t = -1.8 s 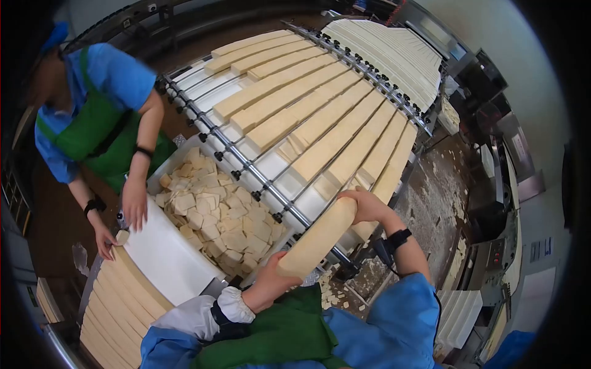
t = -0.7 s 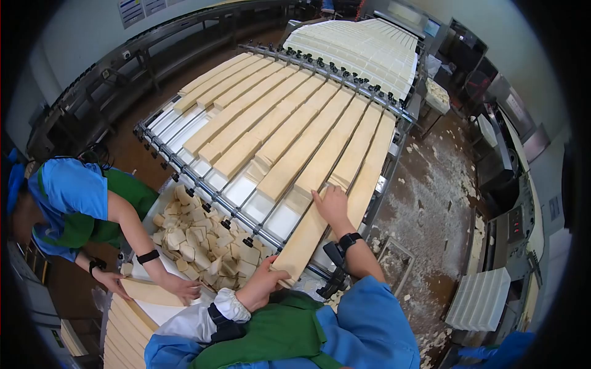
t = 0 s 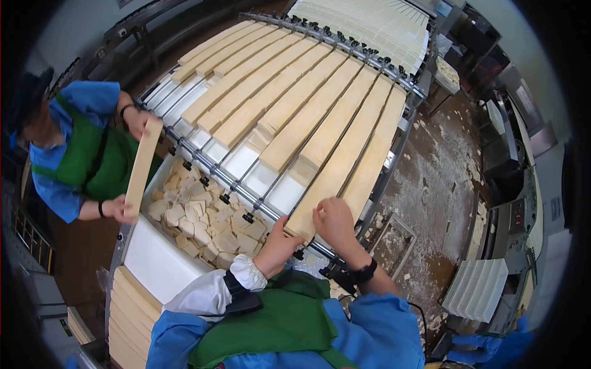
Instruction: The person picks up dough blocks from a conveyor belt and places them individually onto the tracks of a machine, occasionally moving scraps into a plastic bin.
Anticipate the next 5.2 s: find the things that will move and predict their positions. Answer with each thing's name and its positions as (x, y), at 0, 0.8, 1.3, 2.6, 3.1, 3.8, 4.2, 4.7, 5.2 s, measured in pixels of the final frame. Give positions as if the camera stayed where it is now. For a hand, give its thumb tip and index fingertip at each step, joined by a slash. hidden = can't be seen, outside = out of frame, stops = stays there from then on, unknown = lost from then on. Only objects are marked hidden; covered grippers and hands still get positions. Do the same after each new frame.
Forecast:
long dough block: (317, 200) (299, 144) stops
long dough block: (140, 293) (140, 293) (140, 293) (122, 316) (138, 293) (165, 225) (201, 181) (212, 169) (219, 157)
short dough stack: hidden (317, 234) (331, 227) hidden hidden hidden hidden hidden hidden
left hand: (303, 238)/(291, 218) (252, 252)/(247, 228) (221, 260)/(217, 249) (177, 328)/(172, 317) (180, 311)/(161, 301) (177, 259)/(155, 244) (188, 214)/(163, 192) (200, 206)/(175, 185) (204, 188)/(180, 184)
right hand: (316, 213)/(321, 206) (313, 249)/(329, 217) (325, 239)/(341, 208) (129, 280)/(119, 267) (142, 247)/(145, 222) (217, 198)/(205, 172) (232, 140)/(250, 138) (237, 137)/(260, 132) (222, 169)/(231, 157)

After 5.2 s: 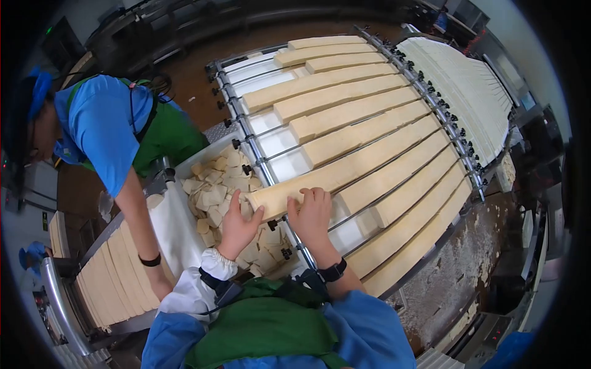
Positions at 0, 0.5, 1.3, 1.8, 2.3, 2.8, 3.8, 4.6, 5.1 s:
long dough block: (295, 191) (303, 189) (322, 185) stops
long dough block: hidden (146, 262) (146, 262) (146, 262) (146, 263) (149, 262) (250, 270) (310, 263) (328, 252)
short dough stack: hidden (258, 204) (316, 215) (309, 223) hidden hidden hidden hidden hidden
left hand: (265, 210)/(240, 190) (247, 217)/(246, 203) (218, 251)/(214, 241) (189, 292)/(180, 284) (175, 306)/(159, 294) (168, 297)/(159, 288) (216, 296)/(204, 265) (278, 308)/(273, 275) (299, 280)/(287, 256)
right hand: (291, 200)/(304, 192) (259, 214)/(280, 183) (308, 223)/(337, 200) (214, 244)/(213, 217) (132, 241)/(126, 226) (131, 235)/(131, 218) (291, 274)/(295, 247) (345, 224)/(367, 224) (318, 278)/(326, 270)

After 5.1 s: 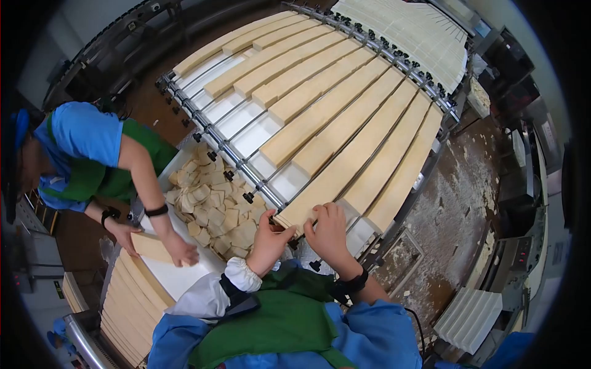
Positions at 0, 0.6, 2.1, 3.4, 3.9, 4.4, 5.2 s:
long dough block: (314, 196) (329, 184) (329, 184) (329, 184) (329, 184) (329, 184) hidden
long dough block: (146, 281) (146, 281) (131, 294) (175, 270) (200, 165) (218, 148) (244, 139)
left hand: (294, 229)/(276, 212) (264, 245)/(254, 215) (180, 315)/(167, 308) (185, 294)/(168, 281) (182, 204)/(160, 182) (196, 167)/(174, 162) (197, 210)/(178, 191)
right hand: (311, 221)/(316, 211) (300, 233)/(314, 200) (134, 266)/(125, 253) (207, 247)/(194, 231) (245, 146)/(236, 117) (219, 157)/(228, 146) (247, 189)/(263, 147)

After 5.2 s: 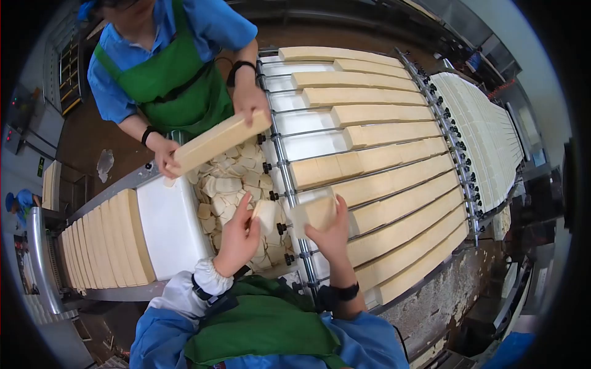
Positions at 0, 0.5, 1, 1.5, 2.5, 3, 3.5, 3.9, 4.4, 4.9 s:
long dough block: (137, 237) (137, 237) (137, 237) (138, 241) (177, 245) (275, 307) (315, 330) (332, 324) (338, 318) (352, 313)
short dough stack: (316, 213) (328, 228) hidden hidden hidden hidden hidden hidden hidden hidden
left hand: (256, 221)/(247, 192) (231, 245)/(213, 216) (182, 272)/(165, 255) (152, 285)/(140, 273) (164, 272)/(151, 253) (221, 328)/(229, 295) (277, 368)/(288, 340) (292, 349)/(293, 317) (290, 343)/(294, 321) (285, 344)/(302, 325)
right hand: (307, 225)/(339, 196) (312, 235)/(345, 214) (253, 226)/(264, 198) (126, 216)/(121, 198) (194, 243)/(186, 214) (316, 322)/(327, 303) (355, 323)/(352, 302) (326, 342)/(336, 338) (295, 346)/(331, 327) (301, 347)/(333, 321)

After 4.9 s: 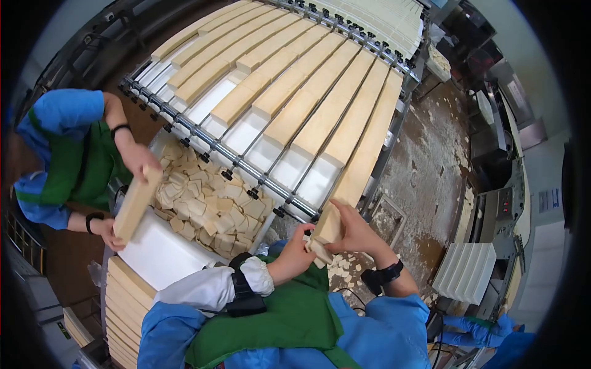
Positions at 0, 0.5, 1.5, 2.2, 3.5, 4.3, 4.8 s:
long dough block: (350, 188) (350, 140) stops
long dough block: (132, 281) (132, 281) (132, 297) (141, 293) (211, 158) (215, 160) (235, 135)
short dough stack: (327, 224) (320, 174) hidden hidden hidden hidden hidden
dough scrap: (318, 251) (262, 221) hidden hidden hidden hidden hidden
dough scrap: hidden hidden hidden hidden hidden (176, 196) (269, 189)
left hand: (315, 254)/(313, 227) (251, 229)/(244, 204) (185, 313)/(172, 314) (176, 310)/(167, 306) (189, 193)/(158, 173) (183, 196)/(168, 184) (275, 192)/(264, 177)
right hand: (329, 245)/(333, 199) (317, 191)/(326, 153) (136, 273)/(123, 259) (122, 266)/(115, 249) (238, 129)/(248, 106) (217, 160)/(219, 137) (304, 159)/(302, 142)

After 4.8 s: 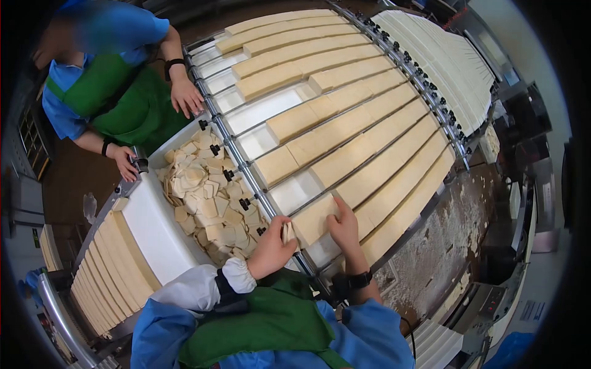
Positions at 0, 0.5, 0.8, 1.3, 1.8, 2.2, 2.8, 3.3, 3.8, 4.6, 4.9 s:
long dough block: hidden hidden hidden (129, 258) (127, 266) (133, 270) (132, 260) (154, 252) (169, 235) (251, 216) (249, 217)
dough scrap: (288, 233) (291, 224) (232, 217) hidden hidden hidden hidden hidden hidden hidden hidden
left hand: (292, 239)/(288, 221) (294, 231)/(289, 213) (229, 226)/(206, 206) (173, 286)/(158, 283) (151, 299)/(141, 293) (146, 304)/(137, 291) (142, 298)/(133, 285) (162, 287)/(144, 274) (158, 264)/(140, 248) (228, 249)/(204, 215) (216, 241)/(201, 220)
right hand: (331, 215)/(337, 197) (300, 225)/(323, 198) (298, 226)/(319, 195) (202, 236)/(185, 212) (115, 251)/(105, 234) (112, 244)/(106, 230) (109, 237)/(105, 220) (153, 240)/(142, 196) (198, 224)/(182, 198) (277, 218)/(282, 198) (256, 232)/(267, 220)

